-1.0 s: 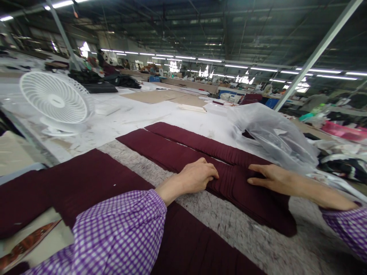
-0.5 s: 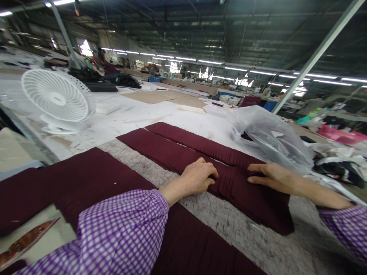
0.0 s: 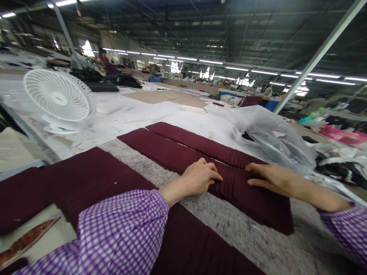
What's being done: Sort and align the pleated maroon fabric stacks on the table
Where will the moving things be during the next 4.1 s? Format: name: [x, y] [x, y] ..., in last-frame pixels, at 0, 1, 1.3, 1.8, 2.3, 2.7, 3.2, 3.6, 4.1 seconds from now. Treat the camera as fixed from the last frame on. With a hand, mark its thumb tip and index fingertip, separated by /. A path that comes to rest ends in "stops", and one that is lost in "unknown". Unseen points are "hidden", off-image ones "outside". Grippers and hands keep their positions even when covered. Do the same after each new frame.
left hand: [214, 181]/[222, 180] [213, 181]/[221, 176] [213, 181]/[220, 167] [213, 181]/[218, 177] [213, 181]/[219, 176] [222, 186]/[220, 181] [222, 188]/[227, 185] stops
right hand: [247, 178]/[244, 169] [230, 170]/[235, 173] [230, 171]/[234, 172] [229, 171]/[235, 170] [229, 171]/[230, 170] [228, 171]/[225, 165] [228, 172]/[228, 172] [229, 172]/[226, 170] [229, 172]/[225, 168]

